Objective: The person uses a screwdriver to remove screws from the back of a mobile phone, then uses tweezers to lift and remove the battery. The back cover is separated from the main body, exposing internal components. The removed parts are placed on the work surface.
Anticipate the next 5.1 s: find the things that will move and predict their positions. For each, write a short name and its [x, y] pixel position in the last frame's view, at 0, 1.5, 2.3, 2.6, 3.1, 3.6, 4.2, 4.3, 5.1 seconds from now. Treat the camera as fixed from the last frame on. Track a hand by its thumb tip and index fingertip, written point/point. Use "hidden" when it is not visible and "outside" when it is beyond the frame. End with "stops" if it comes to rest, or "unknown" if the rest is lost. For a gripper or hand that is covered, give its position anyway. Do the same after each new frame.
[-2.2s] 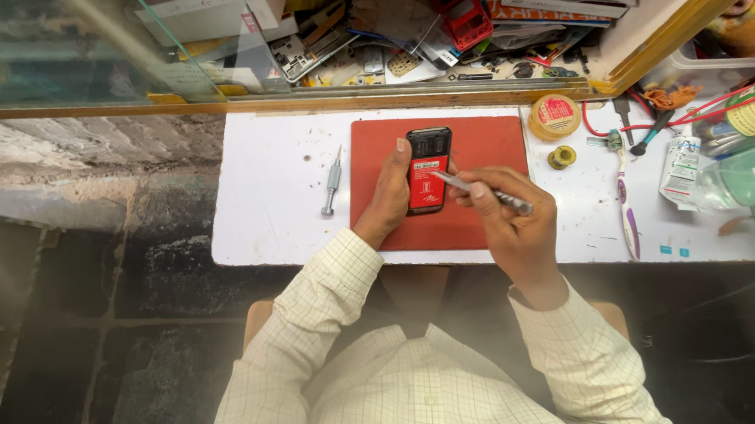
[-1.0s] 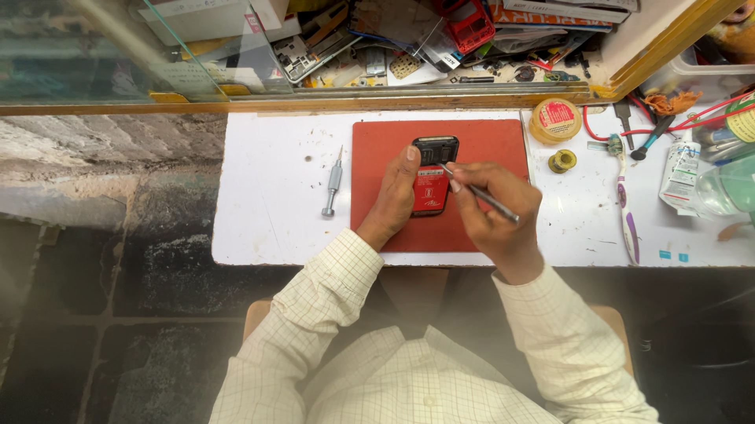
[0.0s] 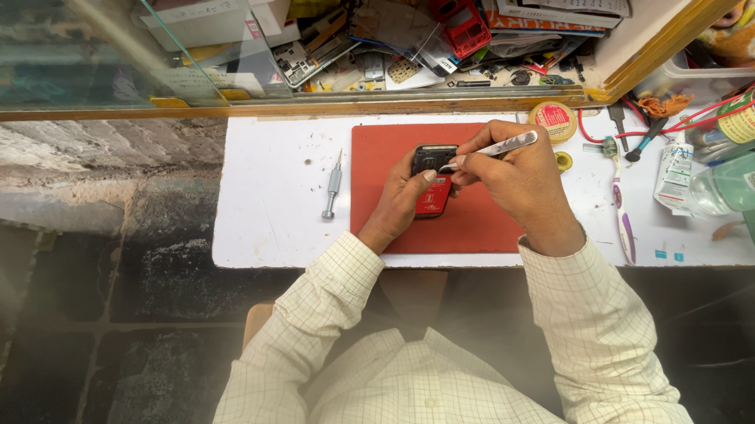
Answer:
red phone battery: [433, 196] [430, 193] [430, 198] [489, 182] [512, 138] stops
curved-tip metal tweezers: [491, 150] [606, 199] [598, 205] stops
left hand: [433, 173]/[447, 156] [425, 171]/[441, 149] [407, 154]/[440, 152] [400, 144]/[440, 152] [395, 143]/[437, 146] [397, 143]/[439, 148] [403, 141]/[441, 138] [406, 141]/[441, 140] [411, 146]/[428, 132]
right hand: [464, 157]/[460, 157] [600, 207]/[603, 205] [440, 201]/[450, 181] [493, 188]/[500, 172] [513, 138]/[527, 107] [509, 142]/[517, 133] [455, 203]/[462, 178] [435, 223]/[453, 176] [429, 225]/[458, 185]

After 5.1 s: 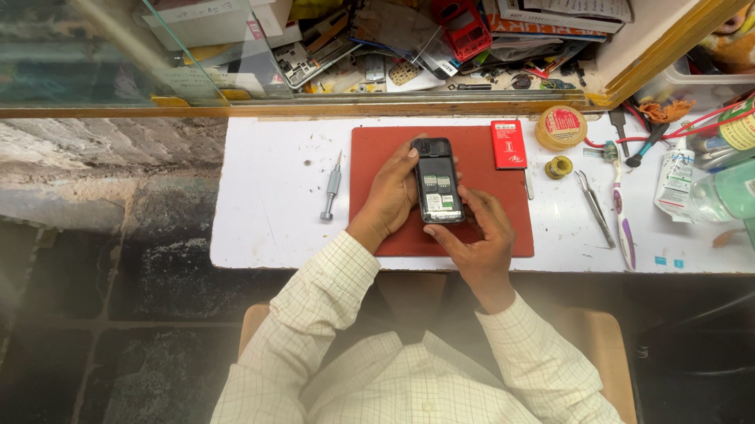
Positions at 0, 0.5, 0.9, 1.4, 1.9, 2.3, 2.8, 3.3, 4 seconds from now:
left hand: [411, 149]/[428, 134] [410, 144]/[427, 126] [411, 149]/[423, 131] [401, 171]/[404, 151] [401, 174]/[404, 142] [423, 177]/[407, 134] [428, 180]/[419, 139] [423, 179]/[423, 142] [432, 187]/[424, 137]
right hand: [428, 226]/[457, 187] [426, 229]/[456, 186] [423, 230]/[463, 182] [452, 222]/[477, 173] [456, 224]/[461, 190] [451, 221]/[449, 194] [439, 223]/[446, 191] [434, 224]/[443, 195] [444, 225]/[454, 184]

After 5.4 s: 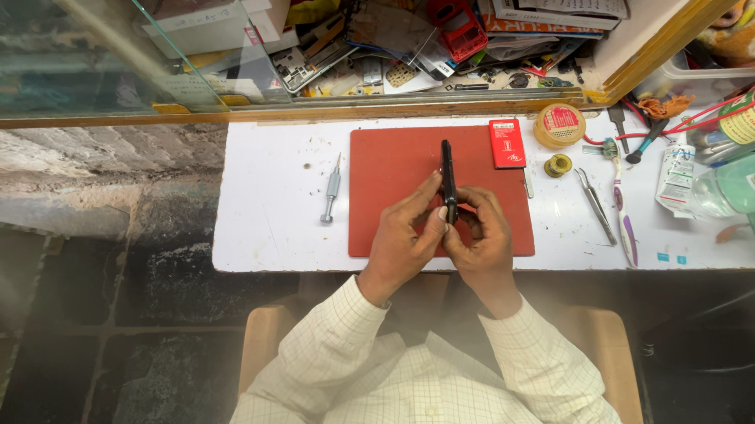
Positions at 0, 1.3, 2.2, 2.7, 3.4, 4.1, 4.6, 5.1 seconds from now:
black mobile phone body: [448, 181] [445, 178] [437, 183] [441, 176] [444, 177] [471, 192] [455, 175] [460, 173]
phone front cover with keypad: hidden [441, 178] [434, 181] [438, 171] [440, 173] [455, 186] [419, 169] [301, 170]
left hand: [445, 211]/[439, 172] [437, 196]/[434, 187] [434, 177]/[430, 138] [434, 180]/[435, 144] [435, 190]/[433, 151] [448, 195]/[448, 154] [408, 145]/[429, 134] [266, 142]/[292, 130]
right hand: [445, 225]/[453, 190] [447, 232]/[448, 198] [430, 236]/[443, 219] [432, 238]/[445, 219] [438, 231]/[447, 217] [448, 227]/[454, 196] [458, 218]/[464, 185] [483, 201]/[473, 171]

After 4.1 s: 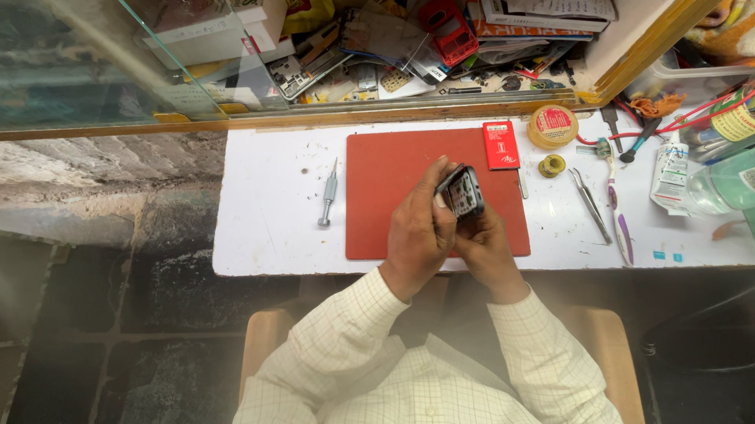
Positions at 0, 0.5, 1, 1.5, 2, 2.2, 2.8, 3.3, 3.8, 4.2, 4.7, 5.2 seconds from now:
black mobile phone body: [465, 194] [449, 178] [454, 176] [455, 187] [457, 187] [459, 187] [458, 189] [457, 189] [456, 199] [452, 180] [446, 174] [436, 180]
phone front cover with keypad: [447, 188] [411, 172] [298, 176] [271, 177] [282, 163] [234, 137] [272, 160] [277, 189] stops
left hand: [441, 197]/[439, 157] [402, 149]/[423, 139] [264, 150]/[289, 138] [259, 146]/[268, 149] [280, 149]/[292, 144] [288, 161]/[296, 174] [291, 201]/[290, 209] [303, 213]/[273, 181] [389, 229]/[362, 175] [455, 206]/[436, 145] [450, 200]/[428, 155] [433, 163]/[435, 145]
right hand: [444, 230]/[449, 198] [453, 220]/[458, 188] [477, 203]/[467, 173] [491, 196]/[464, 178] [494, 198]/[466, 178] [495, 199]/[468, 179] [493, 201]/[466, 180] [494, 199]/[467, 178] [488, 179]/[467, 182] [497, 148]/[471, 166] [454, 190]/[448, 172] [454, 197]/[454, 167]

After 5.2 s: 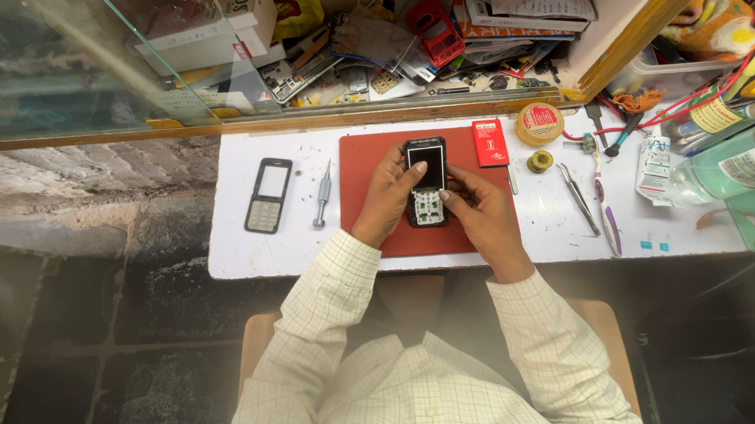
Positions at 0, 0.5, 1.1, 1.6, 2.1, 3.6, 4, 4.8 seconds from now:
straight flat metal tweezers: [512, 177] [512, 177] [512, 177] [512, 177] [512, 177] [512, 177] [513, 173] [533, 242]
left hand: [423, 164]/[424, 147] [419, 161]/[420, 141] [408, 151]/[420, 142] [410, 155]/[420, 142] [409, 154]/[421, 141] [409, 153]/[421, 140] [408, 154]/[419, 142] [401, 151]/[417, 138]
right hand: [444, 197]/[444, 168] [503, 230]/[501, 218] [534, 226]/[535, 217] [568, 210]/[564, 197] [542, 238]/[542, 218] [524, 196]/[529, 183] [517, 193]/[513, 181] [547, 274]/[549, 277]

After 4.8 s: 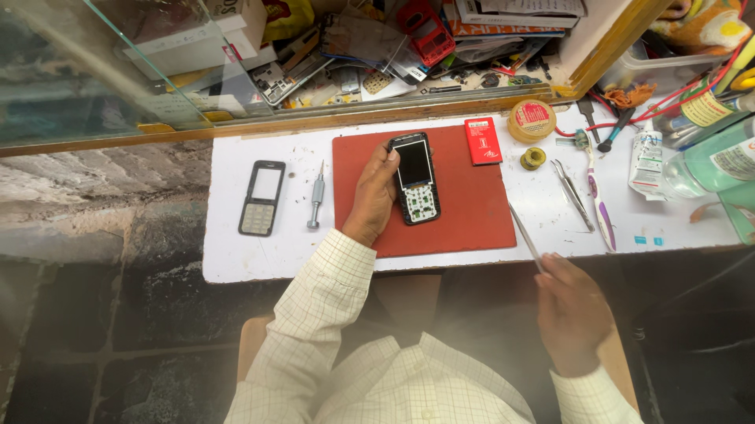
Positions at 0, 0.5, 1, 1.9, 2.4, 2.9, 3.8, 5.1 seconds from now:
black mobile phone body: [416, 179] [418, 178] [415, 178] [415, 177] [415, 178] [413, 178] [402, 178] [401, 183]
straight flat metal tweezers: [526, 239] [515, 223] [532, 212] [518, 185] [511, 182] [516, 186] [503, 181] [473, 199]
left hand: [394, 151]/[410, 138] [400, 155]/[414, 140] [396, 151]/[410, 140] [396, 151]/[409, 139] [396, 151]/[409, 140] [396, 152]/[409, 140] [361, 143]/[397, 136] [361, 155]/[384, 139]
right hand: [541, 271]/[543, 274] [496, 218]/[496, 209] [500, 211]/[499, 203] [491, 193]/[487, 185] [487, 188]/[482, 183] [498, 200]/[491, 196] [483, 180]/[484, 171] [446, 193]/[452, 184]

